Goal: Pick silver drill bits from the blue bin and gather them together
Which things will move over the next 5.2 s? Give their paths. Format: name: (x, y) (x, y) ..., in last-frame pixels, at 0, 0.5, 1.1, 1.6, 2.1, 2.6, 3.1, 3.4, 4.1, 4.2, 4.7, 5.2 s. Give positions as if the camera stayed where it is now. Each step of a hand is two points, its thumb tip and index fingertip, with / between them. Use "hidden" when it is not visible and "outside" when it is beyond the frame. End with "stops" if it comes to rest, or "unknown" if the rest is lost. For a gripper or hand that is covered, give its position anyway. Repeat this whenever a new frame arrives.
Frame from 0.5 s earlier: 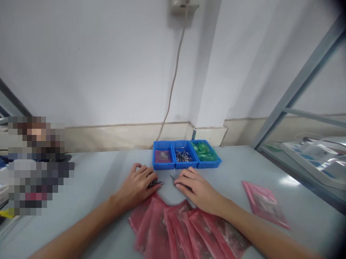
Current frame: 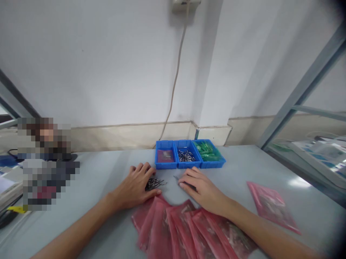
silver drill bit: (177, 179) (177, 179) (177, 179) (178, 179) (179, 182) (179, 182) (179, 185) (179, 184) (181, 178) (180, 180) (183, 178) (187, 175)
left hand: (162, 192)/(156, 176) (161, 185)/(156, 180) (153, 187)/(147, 173) (165, 181)/(162, 177) (161, 185)/(156, 169) (160, 183)/(155, 176) (160, 184)/(157, 177) (160, 185)/(158, 179) (160, 184)/(158, 181) (160, 184)/(158, 182) (160, 185)/(162, 181) (159, 185)/(164, 181)
right hand: (182, 183)/(179, 188) (181, 183)/(181, 189) (182, 183)/(180, 188) (182, 183)/(181, 189) (184, 185)/(180, 181) (183, 186)/(177, 183) (184, 184)/(182, 187) (184, 185)/(183, 186) (185, 178)/(179, 178) (185, 180)/(179, 183) (185, 177)/(182, 178) (186, 174)/(188, 177)

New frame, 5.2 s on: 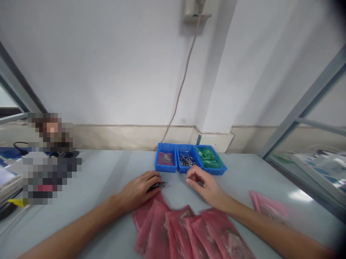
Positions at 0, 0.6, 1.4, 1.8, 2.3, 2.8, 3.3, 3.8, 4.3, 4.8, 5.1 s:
silver drill bit: (189, 180) (184, 175) (182, 176) (181, 176) (181, 180) (179, 179) (178, 183) (177, 181) stops
right hand: (188, 180)/(189, 182) (186, 174)/(185, 180) (182, 179)/(186, 180) (183, 176)/(184, 181) (181, 183)/(184, 182) (180, 177)/(183, 183) (179, 184)/(182, 186) stops

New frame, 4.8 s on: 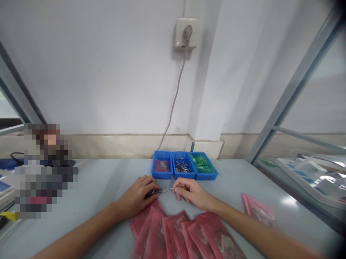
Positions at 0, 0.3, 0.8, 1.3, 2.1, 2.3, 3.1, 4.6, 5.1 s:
silver drill bit: (172, 189) (172, 186) (177, 184) (176, 180) (178, 176) (178, 179) (181, 167) hidden hidden
right hand: (173, 188)/(175, 192) (174, 186)/(175, 190) (175, 186)/(179, 186) (179, 182)/(178, 185) (181, 177)/(180, 181) (180, 181)/(180, 181) (188, 170)/(184, 170) (174, 197)/(169, 198) (174, 196)/(170, 198)

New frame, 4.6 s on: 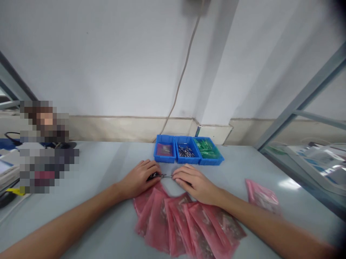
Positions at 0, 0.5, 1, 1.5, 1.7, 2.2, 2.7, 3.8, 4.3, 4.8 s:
silver drill bit: (169, 176) (169, 176) (170, 176) (168, 175) (167, 175) (168, 176) (170, 178) (177, 172) (177, 172) (180, 173)
right hand: (177, 181)/(172, 182) (178, 180)/(173, 182) (176, 182)/(172, 182) (174, 185)/(169, 181) (174, 187)/(167, 180) (174, 187)/(167, 180) (175, 180)/(171, 180) (178, 175)/(173, 173) (178, 172)/(174, 174) (175, 173)/(183, 177)

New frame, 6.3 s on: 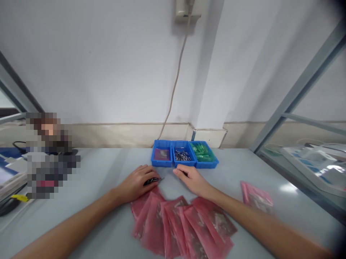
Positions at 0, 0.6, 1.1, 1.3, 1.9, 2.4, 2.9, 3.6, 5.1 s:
silver drill bit: (176, 170) (176, 171) (177, 169) (177, 171) (175, 170) (174, 174) (174, 169) (181, 160) hidden
right hand: (174, 169)/(183, 179) (174, 169)/(179, 180) (175, 168)/(180, 178) (174, 171)/(180, 181) (175, 171)/(173, 176) (172, 175)/(175, 179) (177, 168)/(173, 173) (181, 160)/(185, 169) (171, 189)/(165, 186)

